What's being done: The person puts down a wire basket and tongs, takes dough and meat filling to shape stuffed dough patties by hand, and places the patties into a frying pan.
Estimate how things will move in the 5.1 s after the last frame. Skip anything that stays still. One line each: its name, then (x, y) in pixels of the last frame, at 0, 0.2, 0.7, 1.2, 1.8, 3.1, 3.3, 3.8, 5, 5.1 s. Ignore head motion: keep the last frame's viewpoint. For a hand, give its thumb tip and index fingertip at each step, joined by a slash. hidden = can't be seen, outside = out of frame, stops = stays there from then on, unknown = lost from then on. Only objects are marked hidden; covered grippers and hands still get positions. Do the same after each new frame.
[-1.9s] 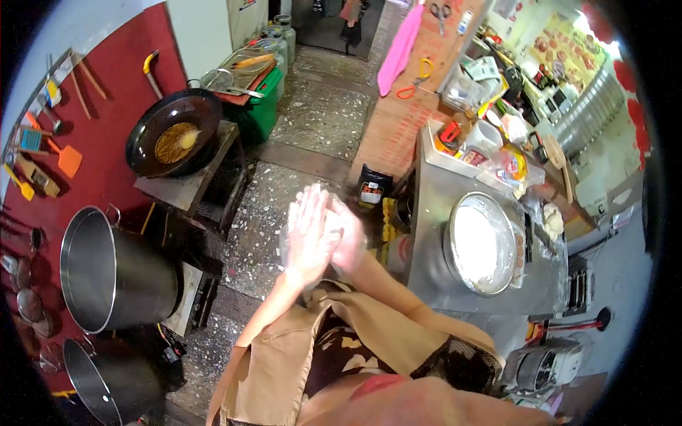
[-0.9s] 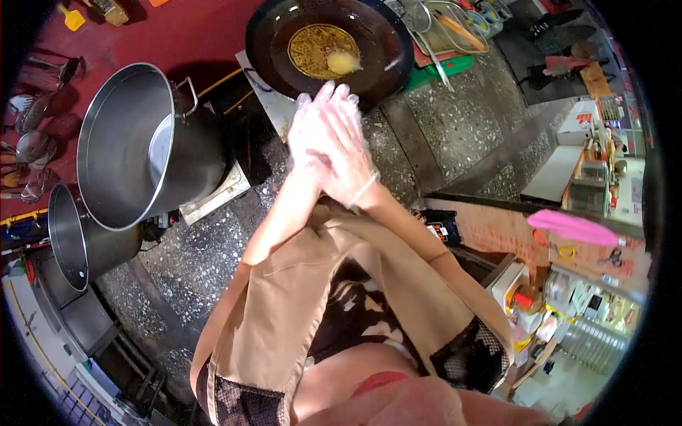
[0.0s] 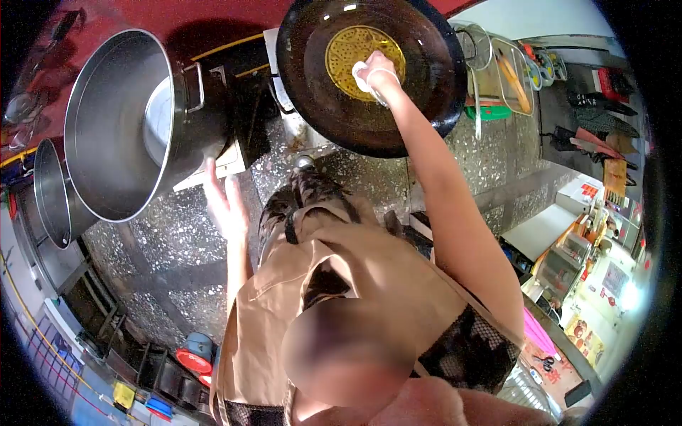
white stuffed dough patty: (361, 75) (354, 77) (354, 88) (354, 88) hidden hidden hidden hidden hidden hidden
left hand: (232, 177)/(212, 161) (223, 206)/(205, 194) (267, 293)/(257, 272) (365, 376)/(372, 371) (378, 383)/(387, 381) (393, 399)/(397, 394) (386, 412)/(393, 405) (378, 408)/(384, 407) (370, 420)/(378, 421) (372, 420)/(378, 421)
right hand: (360, 72)/(371, 64) (350, 71)/(363, 64) (453, 292)/(457, 281) (373, 387)/(386, 385) (366, 378)/(375, 372) (388, 409)/(390, 398) (389, 406)/(393, 403) (386, 404)/(389, 400) (380, 413)/(386, 411) (383, 411)/(388, 409)

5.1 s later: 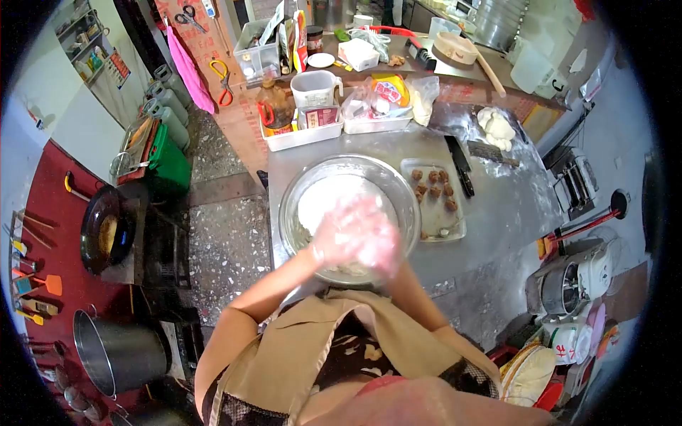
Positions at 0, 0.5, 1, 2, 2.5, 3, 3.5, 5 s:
white stuffed dough patty: hidden hidden (351, 211) (346, 212) (342, 230) (344, 225) (352, 246) (362, 246)
brown meat filling ball: (418, 197) (418, 197) (418, 197) (434, 191) (345, 214) (353, 219) (354, 243) hidden
left hand: (374, 249)/(390, 230) (378, 248)/(393, 221) (331, 197)/(356, 192) (346, 211)/(344, 202) (309, 210)/(332, 199) (361, 249)/(333, 202) (360, 260)/(339, 210) (372, 262)/(352, 208)
right hand: (374, 218)/(351, 210) (388, 210)/(363, 196) (348, 205)/(365, 184) (432, 193)/(434, 189) (339, 223)/(349, 201) (360, 209)/(345, 202) (353, 245)/(345, 221) (358, 253)/(354, 232)

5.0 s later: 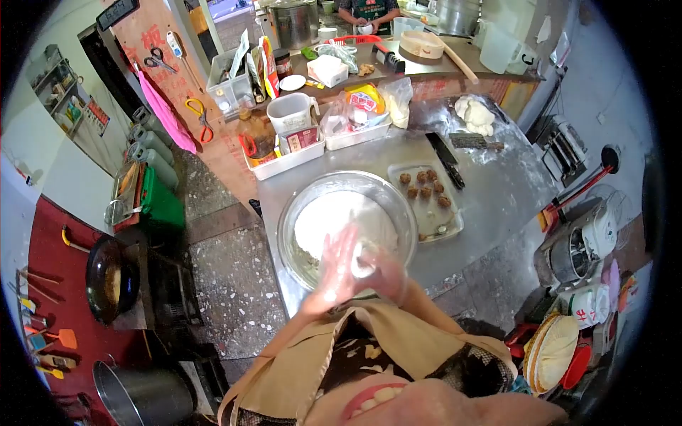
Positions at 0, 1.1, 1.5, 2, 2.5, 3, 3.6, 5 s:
white stuffed dough patty: (362, 261) (356, 252) (357, 251) (359, 246) (350, 247) (350, 253) (366, 243) (394, 223)
left hand: (374, 274)/(346, 227) (370, 273)/(334, 223) (374, 260)/(360, 228) (377, 260)/(362, 221) (374, 255)/(350, 218) (369, 257)/(358, 230) (367, 271)/(363, 218) (364, 263)/(341, 223)
right hand: (359, 269)/(351, 250) (365, 247)/(344, 240) (379, 245)/(357, 231) (373, 246)/(361, 236) (375, 231)/(352, 225) (379, 216)/(350, 216) (375, 233)/(356, 220) (408, 204)/(382, 194)

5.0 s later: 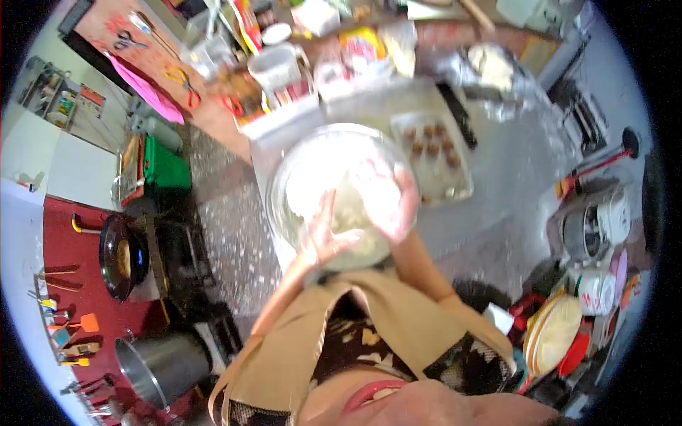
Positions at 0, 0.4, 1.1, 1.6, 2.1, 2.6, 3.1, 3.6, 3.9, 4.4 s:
white stuffed dough patty: (380, 198) (370, 207) (362, 209) (235, 227) (160, 273) (128, 293) (118, 248) (120, 249) (123, 241) (123, 241)
left hand: (351, 237)/(326, 191) (366, 200)/(353, 168) (375, 209)/(364, 171) (169, 271)/(161, 240) (125, 312)/(116, 305) (107, 293)/(100, 292) (108, 318)/(111, 320) (128, 324)/(131, 324) (130, 316)/(131, 313) (188, 284)/(187, 274)
right hand: (401, 172)/(372, 158) (372, 183)/(348, 175) (371, 178)/(343, 174) (196, 218)/(181, 215) (129, 321)/(117, 306) (115, 296)/(116, 296) (109, 254)/(107, 247) (108, 254)/(108, 242) (98, 225)/(102, 217) (227, 252)/(239, 234)

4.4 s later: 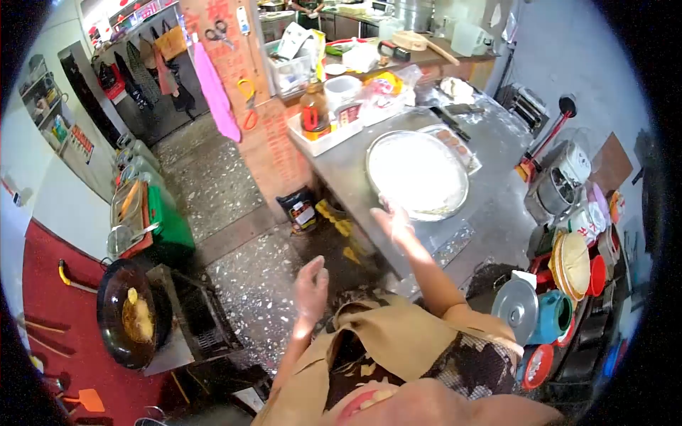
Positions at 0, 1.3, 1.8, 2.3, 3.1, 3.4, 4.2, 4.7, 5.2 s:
white lump of dough: hidden hidden (434, 185) hidden hidden (448, 158) (403, 183) (416, 174) hidden
left hand: (330, 275)/(325, 264) (425, 189)/(421, 187) (423, 174)/(417, 170) (454, 174)/(450, 161) (466, 166)/(464, 149) (441, 152)/(433, 138) (399, 179)/(392, 173) (393, 178)/(406, 167) (453, 168)/(443, 154)
right hand: (382, 213)/(388, 194) (416, 203)/(408, 199) (441, 168)/(432, 175) (442, 171)/(431, 167) (448, 154)/(434, 154) (446, 141)/(433, 141) (416, 203)/(412, 202) (431, 180)/(427, 171) (448, 155)/(435, 153)

